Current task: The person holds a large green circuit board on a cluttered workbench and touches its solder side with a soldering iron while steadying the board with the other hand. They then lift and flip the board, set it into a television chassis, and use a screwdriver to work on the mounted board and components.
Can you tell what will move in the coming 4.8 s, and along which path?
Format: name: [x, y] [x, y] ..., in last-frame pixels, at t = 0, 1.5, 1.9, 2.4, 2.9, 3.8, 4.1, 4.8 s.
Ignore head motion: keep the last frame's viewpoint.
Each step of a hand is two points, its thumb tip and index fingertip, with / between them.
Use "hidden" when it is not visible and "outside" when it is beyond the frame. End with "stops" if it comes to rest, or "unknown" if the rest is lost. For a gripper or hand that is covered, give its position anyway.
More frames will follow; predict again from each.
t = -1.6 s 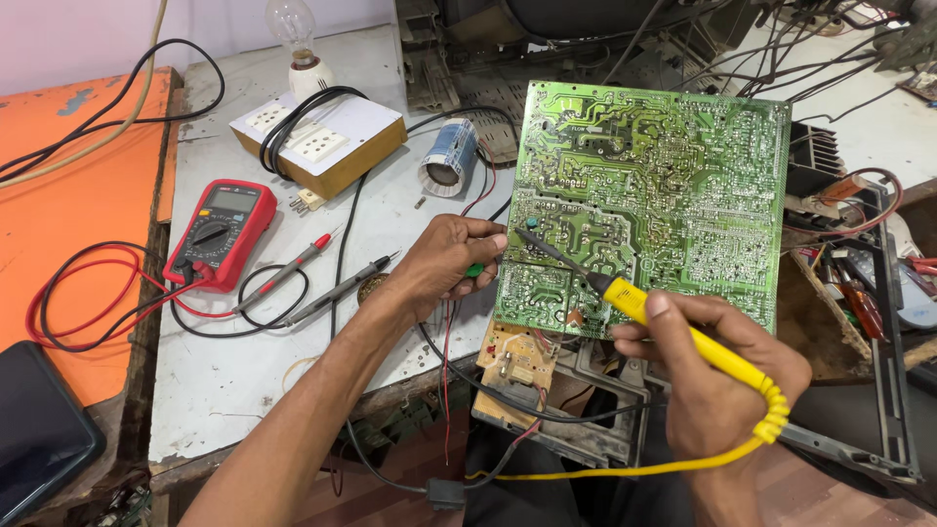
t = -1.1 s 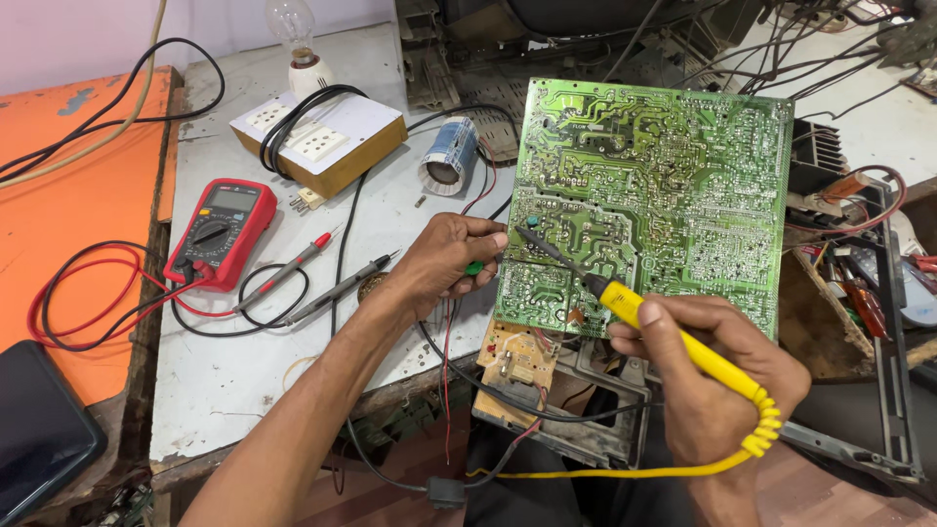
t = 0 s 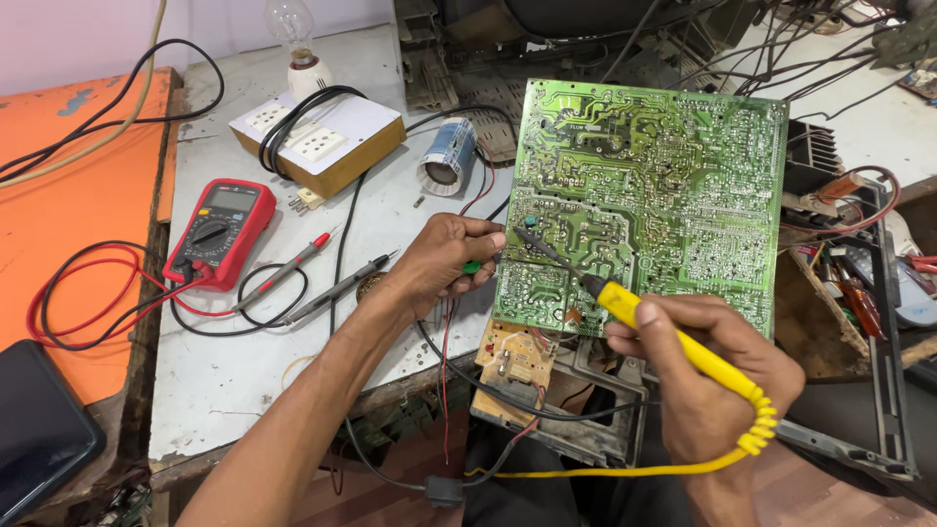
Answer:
yellow soldering iron: [624, 305] [698, 357] stops
green spool of solder wire: [470, 268] [464, 245] [488, 261] [495, 269] [495, 274] [496, 275] [501, 271] [505, 273]
left hand: [503, 240]/[513, 247] [501, 248]/[506, 242] [518, 259]/[526, 247] [523, 265]/[538, 251] [525, 268]/[546, 251] [526, 271]/[548, 253] [528, 266]/[552, 249] [532, 267]/[556, 246]
right hand: [653, 306]/[650, 302] [746, 363]/[733, 360] [740, 363]/[728, 355] [740, 361]/[728, 352] [746, 353]/[729, 349] [751, 358]/[731, 355] [749, 357]/[731, 354] [741, 361]/[728, 351]

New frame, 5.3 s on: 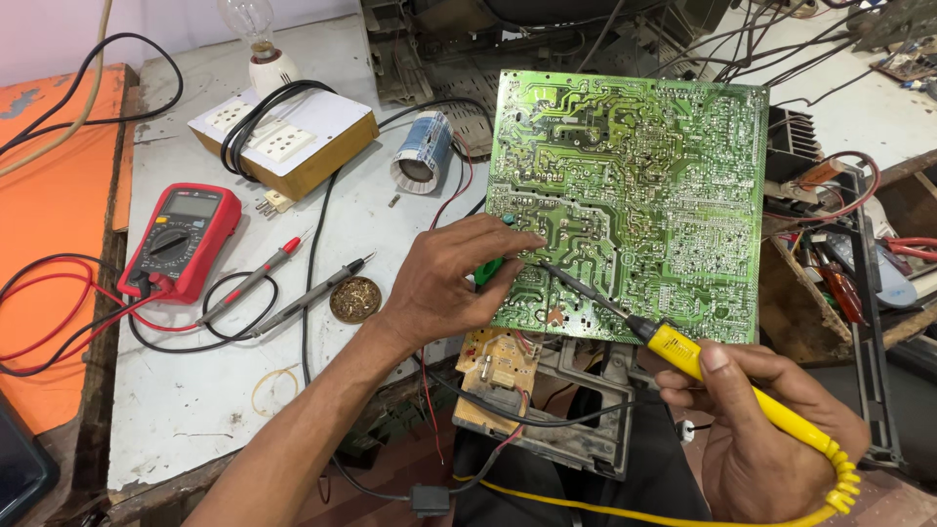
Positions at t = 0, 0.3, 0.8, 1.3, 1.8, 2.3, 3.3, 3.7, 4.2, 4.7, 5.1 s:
yellow soldering iron: [676, 348] [679, 350] [682, 344] [696, 345] [640, 345] [634, 335] [640, 321] stops
green spool of solder wire: [488, 271] [491, 273] [492, 272] [439, 225] [433, 227] [443, 236] [452, 243] [456, 241] [462, 243] [464, 243] [437, 222]
left hand: [516, 263]/[537, 242] [517, 263]/[542, 244] [519, 263]/[542, 242] [464, 225]/[479, 182] [455, 228]/[467, 191] [462, 238]/[471, 201] [466, 251]/[483, 221] [470, 247]/[486, 218] [472, 251]/[492, 221] [470, 247]/[491, 216] [460, 228]/[459, 183]
right hand: [717, 354]/[709, 344] [723, 356]/[712, 347] [728, 349]/[717, 342] [745, 352]/[730, 351] [683, 351]/[675, 342] [669, 336]/[664, 327] [679, 322]/[670, 314] stops

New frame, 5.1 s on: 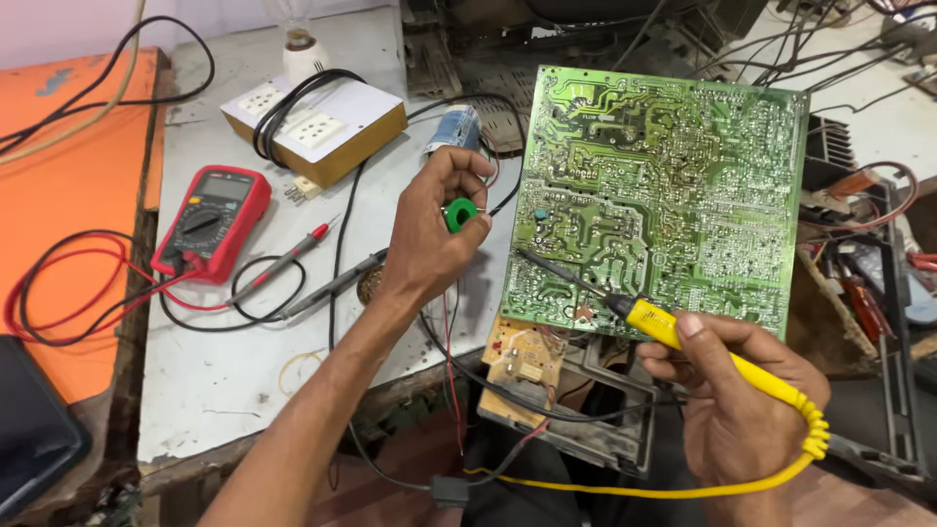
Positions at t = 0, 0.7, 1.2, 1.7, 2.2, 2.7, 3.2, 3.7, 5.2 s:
yellow soldering iron: [654, 324] [755, 313] [689, 361] [767, 354] [745, 343] [716, 351] [716, 339] [715, 335] [716, 332]
green spool of solder wire: [460, 215] [491, 233] [589, 402] [599, 382] [486, 232] [506, 256] [507, 255] [510, 254] [519, 252]
left hand: [481, 222]/[483, 177] [516, 266]/[508, 214] [614, 429]/[597, 386] [599, 426]/[621, 378] [524, 230]/[527, 230] [531, 254]/[537, 253] [531, 251]/[538, 253] [537, 252]/[539, 251] [541, 247]/[547, 245]
right hand: [696, 330]/[689, 323] [739, 317]/[695, 304] [624, 406]/[652, 396] [682, 397]/[667, 378] [753, 386]/[766, 331] [785, 373]/[736, 348] [781, 354]/[732, 340] [772, 347]/[734, 334] [765, 341]/[731, 328]

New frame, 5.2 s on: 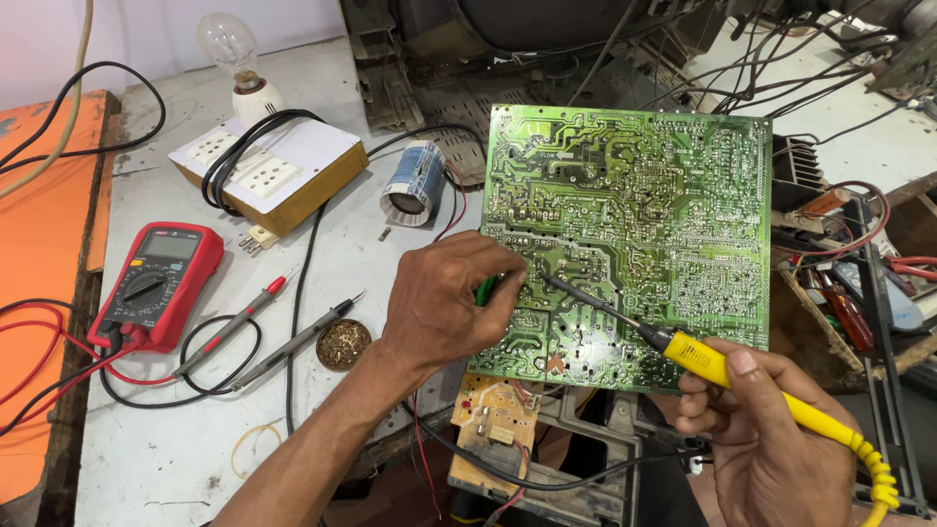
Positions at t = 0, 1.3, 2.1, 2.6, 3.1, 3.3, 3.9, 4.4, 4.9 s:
yellow soldering iron: [695, 357] hidden [255, 504] outside outside outside outside hidden hidden
green spool of solder wire: [486, 290] [178, 380] [150, 404] [164, 429] stops
left hand: [515, 275]/[521, 273] [259, 348]/[252, 302] [233, 377]/[185, 324] [194, 387]/[134, 353] [367, 393]/[321, 336] [321, 484]/[271, 416] [396, 515]/[313, 491] [465, 511]/[431, 464] [423, 485]/[384, 445]

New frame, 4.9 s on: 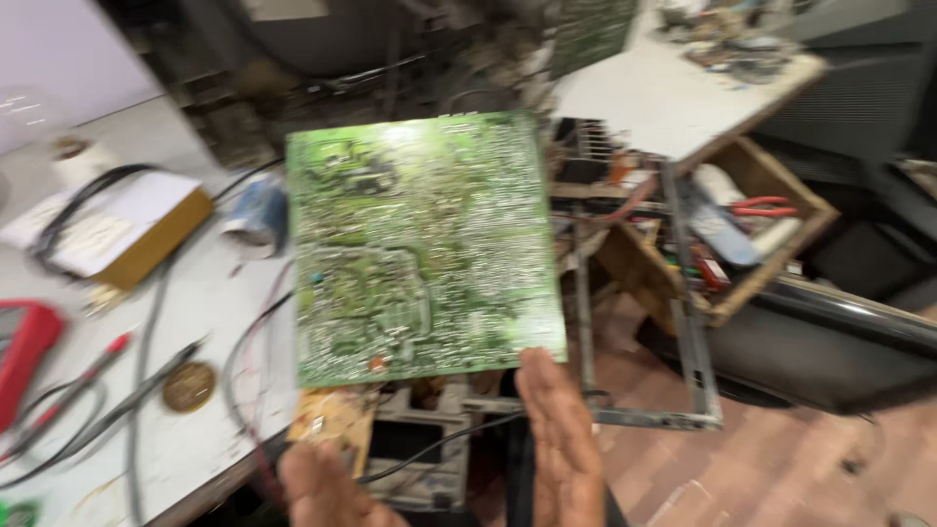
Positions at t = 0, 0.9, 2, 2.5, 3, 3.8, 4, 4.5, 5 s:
large green circuit board: [425, 246] [425, 246] [420, 252] [390, 230] [393, 234] [350, 206] [335, 207] [329, 175] [428, 176]
left hand: [348, 506]/[299, 476] [241, 331]/[205, 281] [289, 266]/[293, 231] [269, 233]/[274, 201] [273, 244]/[283, 202] [197, 199]/[204, 140] [178, 207]/[182, 136] [113, 218]/[153, 113] [260, 265]/[341, 128]
right hand: [570, 447]/[548, 391] [623, 268]/[614, 223] [503, 422]/[489, 403] [450, 402]/[433, 390] [498, 300]/[530, 237] [461, 266]/[512, 207] [451, 279]/[506, 218] [453, 274]/[500, 215] [546, 237]/[503, 212]

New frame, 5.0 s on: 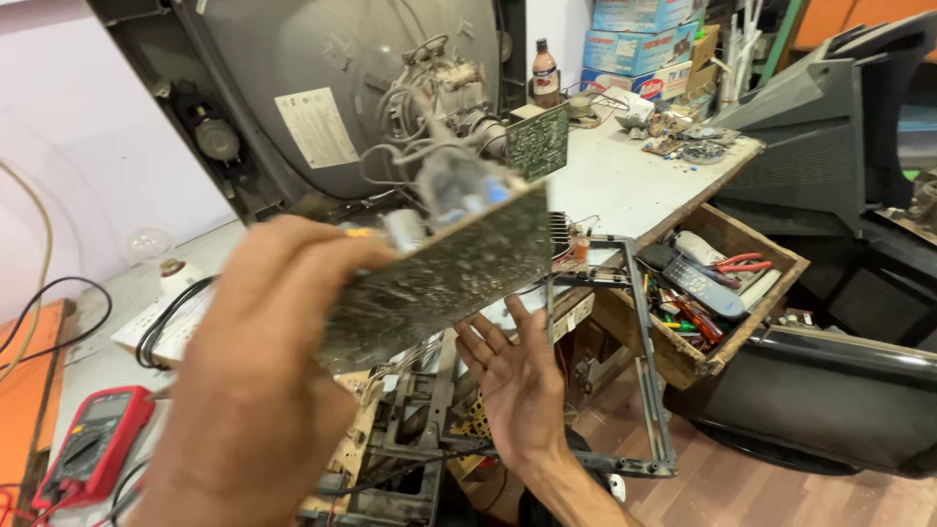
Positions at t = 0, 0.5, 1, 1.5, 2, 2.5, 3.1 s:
large green circuit board: [439, 278] [508, 379] [518, 388] [483, 386] [492, 384] [489, 372] [476, 353]
gray plastic chassis frame: [647, 344] [647, 344] [647, 344] [669, 413] [689, 411] [670, 335] [644, 348]
left hand: [320, 356]/[376, 260] [570, 455]/[577, 414] [620, 454]/[608, 419] [643, 489]/[626, 448] [658, 501]/[633, 467] [651, 480]/[631, 449] outside
right hand: [543, 318]/[509, 299] [573, 314]/[522, 329] [592, 298]/[559, 317] [611, 274]/[592, 290] [707, 337]/[705, 316] [703, 375]/[715, 347] [723, 349]/[722, 338]

